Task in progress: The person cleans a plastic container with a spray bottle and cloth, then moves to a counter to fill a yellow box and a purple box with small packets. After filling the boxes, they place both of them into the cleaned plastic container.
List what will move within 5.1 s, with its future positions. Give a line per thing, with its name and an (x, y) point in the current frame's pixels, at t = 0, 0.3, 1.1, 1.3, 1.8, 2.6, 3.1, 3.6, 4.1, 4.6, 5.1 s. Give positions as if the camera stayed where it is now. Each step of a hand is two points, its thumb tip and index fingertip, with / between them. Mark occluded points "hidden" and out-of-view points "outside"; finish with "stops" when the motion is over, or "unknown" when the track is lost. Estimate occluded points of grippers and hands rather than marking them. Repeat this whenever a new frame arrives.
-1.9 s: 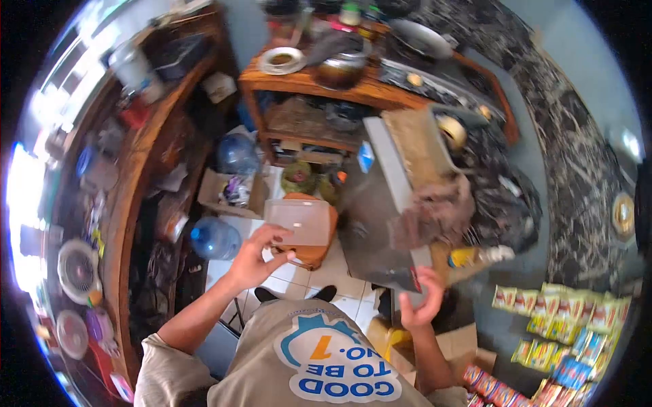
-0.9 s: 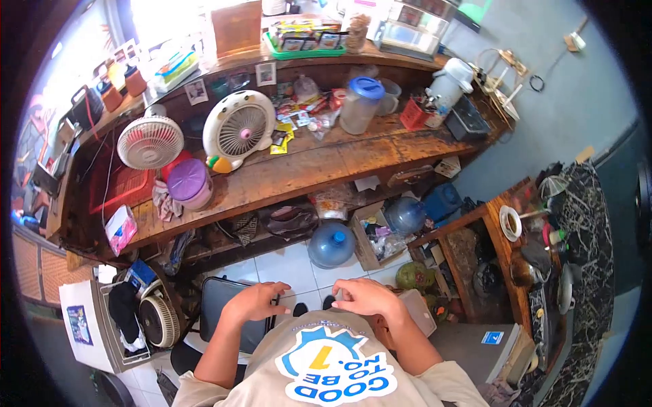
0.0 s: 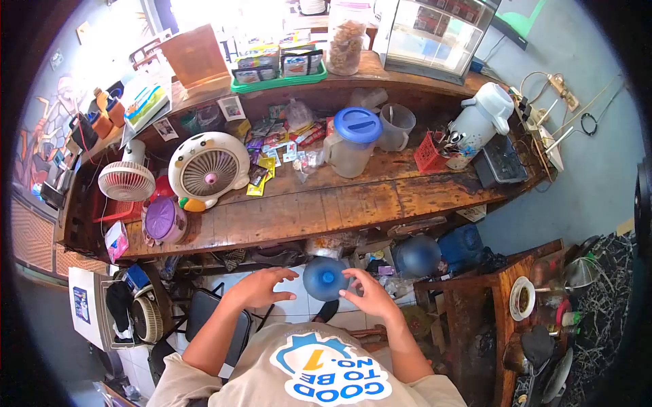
small yellow cardboard box: (238, 129) (238, 129) (265, 145) (271, 149) (290, 160) (335, 206) (320, 219) (312, 213) stops
yellow sachet: (255, 188) (255, 188) (255, 188) (255, 188) (255, 188) (255, 188) (257, 197) (260, 205) (270, 202) (303, 198) (302, 211)
left hand: (294, 299)/(296, 276) (310, 274)/(309, 251) (256, 128)/(243, 131) (249, 133)/(248, 128) (294, 184)/(281, 170) (304, 221)/(294, 210) (267, 215)/(253, 196) (250, 210)/(249, 206) (264, 196)/(259, 188) (298, 199)/(293, 183) (300, 216)/(299, 186)
right hand: (340, 294)/(343, 274) (346, 267)/(351, 243) (313, 225)/(325, 203) (317, 226)/(329, 205) (328, 234)/(332, 214) (333, 222)/(351, 193) (319, 238)/(332, 208) (315, 236)/(319, 206) (319, 238)/(324, 206) (317, 237)/(320, 200) (318, 239)/(315, 198)

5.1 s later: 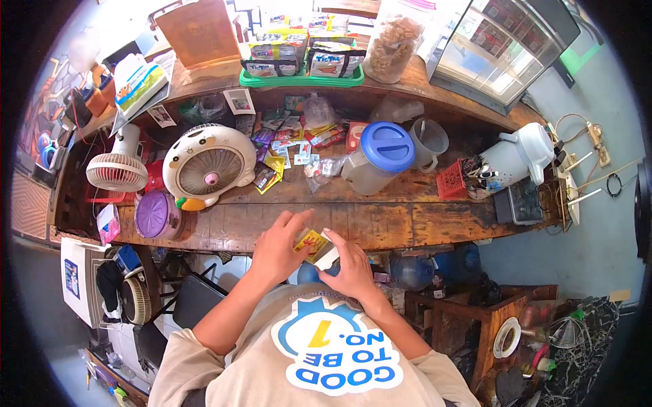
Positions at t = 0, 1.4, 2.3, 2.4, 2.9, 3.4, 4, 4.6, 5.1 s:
small yellow cardboard box: (322, 253) (323, 241) (327, 239) (327, 238) (307, 238) (302, 250) (304, 246) (317, 236) (323, 236)
yellow sachet: (266, 179) (272, 187) (268, 200) (265, 202) (288, 224) (284, 241) (296, 237) hidden hidden
yellow sachet: (275, 164) (275, 164) (275, 164) (275, 164) (275, 164) (275, 164) (275, 164) (274, 166) (277, 185)
left hand: (307, 248)/(311, 215) (278, 217)/(278, 209) (265, 209)/(259, 198) (263, 208)/(258, 201) (278, 229)/(281, 214) (279, 239)/(280, 225) (295, 241)/(289, 210) (286, 189)/(275, 166) (269, 190)/(266, 179)
right hand: (323, 271)/(327, 230) (319, 263)/(336, 222) (324, 261)/(340, 218) (324, 259)/(338, 217) (308, 255)/(314, 214) (306, 265)/(300, 240) (307, 266)/(306, 232) (320, 258)/(330, 224) (325, 257)/(335, 223)

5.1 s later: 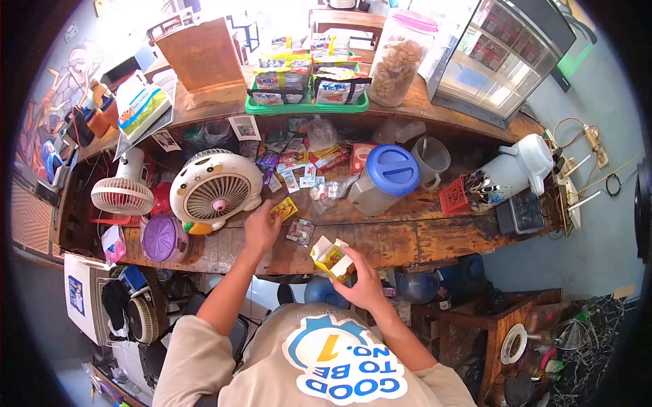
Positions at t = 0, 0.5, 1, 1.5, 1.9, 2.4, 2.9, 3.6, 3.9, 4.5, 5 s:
small yellow cardboard box: (332, 259) (318, 262) (323, 271) (349, 251) (356, 257) (368, 266) (338, 253) (336, 254) (334, 259) (333, 265) (335, 260)
yellow sachet: (284, 210) (302, 257) (315, 261) hidden hidden hidden hidden hidden hidden hidden hidden
yellow sachet: hidden hidden hidden hidden hidden (315, 172) (299, 206) (297, 235) (315, 244) (323, 256) (332, 259)
left hand: (276, 214)/(274, 203) (299, 256)/(297, 238) (318, 266)/(318, 235) (311, 214)/(307, 201) (320, 176)/(323, 163) (305, 201)/(307, 179) (294, 218)/(287, 203) (298, 231)/(294, 226) (318, 242)/(310, 236) (325, 261)/(314, 249) (327, 249)/(321, 224)
right hand: (335, 280)/(344, 247) (322, 279)/(325, 247) (323, 290)/(327, 259) (346, 275)/(365, 243) (352, 279)/(373, 248) (361, 287)/(383, 258) (338, 275)/(351, 240) (336, 276)/(348, 243) (333, 276)/(340, 244) (336, 281)/(338, 252) (339, 280)/(346, 248)

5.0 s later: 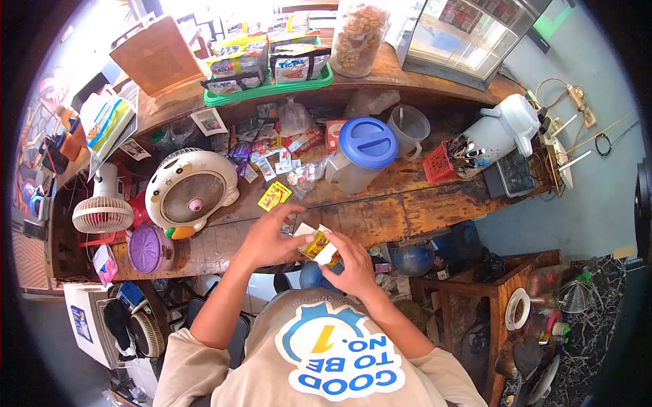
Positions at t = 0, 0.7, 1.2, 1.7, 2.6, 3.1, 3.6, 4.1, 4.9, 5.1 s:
small yellow cardboard box: (319, 245) (325, 248) (320, 247) (323, 256) (326, 254) (323, 252) (307, 244) (275, 251) stops
yellow sachet: (274, 196) (265, 201) (283, 223) (314, 249) hidden hidden hidden hidden hidden hidden
yellow sachet: hidden (273, 194) (273, 194) (273, 194) (271, 196) (259, 204) (281, 231) (243, 251) (248, 247) (245, 246)
left hand: (309, 235)/(300, 210) (261, 210)/(251, 202) (274, 222)/(269, 214) (313, 250)/(302, 235) (271, 212)/(257, 191) (255, 210)/(252, 208) (279, 240)/(276, 237) (250, 261)/(242, 265) stops
right hand: (326, 265)/(328, 232) (327, 268)/(334, 235) (325, 266)/(329, 232) (323, 273)/(327, 238) (329, 275)/(338, 239) (326, 273)/(336, 235) (312, 262)/(312, 225) (286, 267)/(277, 231) stops

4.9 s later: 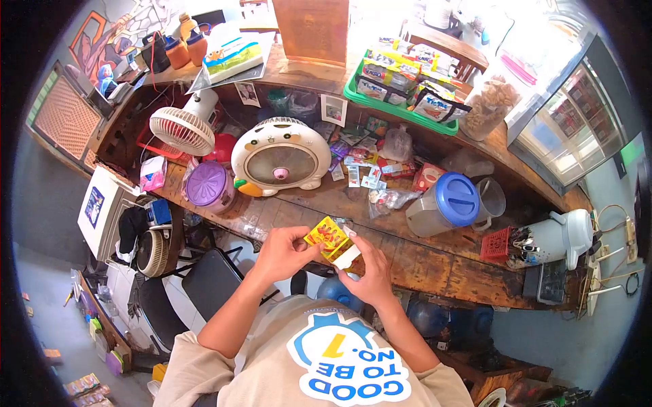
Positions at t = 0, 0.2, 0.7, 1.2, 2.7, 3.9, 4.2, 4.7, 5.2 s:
small yellow cardboard box: (342, 252) (340, 252) (332, 248) (330, 251) (396, 297) (395, 285) (394, 280) (392, 273) (391, 267)
yellow sachet: hidden hidden hidden hidden hidden (368, 181) (358, 194) (351, 199) (339, 201)
left hand: (320, 247)/(302, 251) (317, 245)/(301, 251) (310, 244)/(297, 252) (318, 251)/(307, 248) (365, 161)/(361, 162) (365, 177)/(370, 158) (355, 195)/(361, 179) (349, 206)/(346, 185) (338, 206)/(334, 203)
right hand: (343, 270)/(353, 235) (340, 269)/(349, 234) (333, 265)/(341, 230) (336, 270)/(341, 237) (381, 311)/(414, 295) (382, 302)/(413, 281) (381, 298)/(413, 276) (381, 291)/(411, 268) (381, 287)/(411, 261)

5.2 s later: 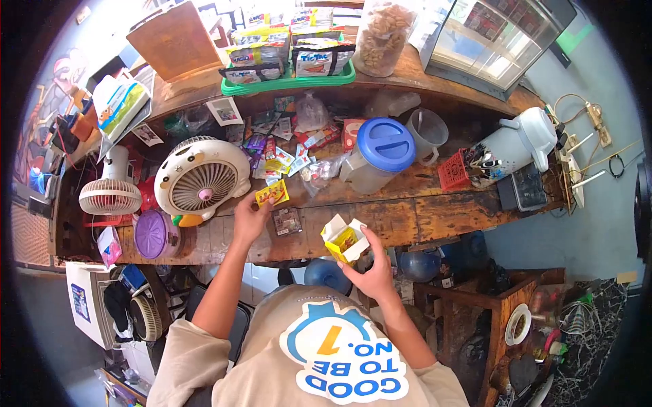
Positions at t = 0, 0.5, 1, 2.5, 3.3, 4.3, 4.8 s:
small yellow cardboard box: (345, 240) (331, 233) (337, 247) (335, 245) (334, 252) (335, 248) (342, 252)
yellow sachet: (272, 194) (274, 213) (315, 234) (335, 246) (334, 253) hidden hidden
yellow sachet: (276, 165) (276, 165) (276, 165) (268, 165) (269, 174) (318, 242) (342, 253)
left hand: (272, 200)/(269, 198) (269, 211)/(265, 210) (314, 235)/(300, 233) (291, 180)/(283, 168) (281, 185)/(277, 182) (304, 241)/(304, 234) (330, 257)/(322, 249)
right hand: (344, 263)/(363, 227) (334, 256)/(349, 220) (338, 262)/(347, 228) (336, 269)/(354, 235) (335, 275)/(351, 239) (332, 269)/(348, 233) (345, 273)/(356, 241)

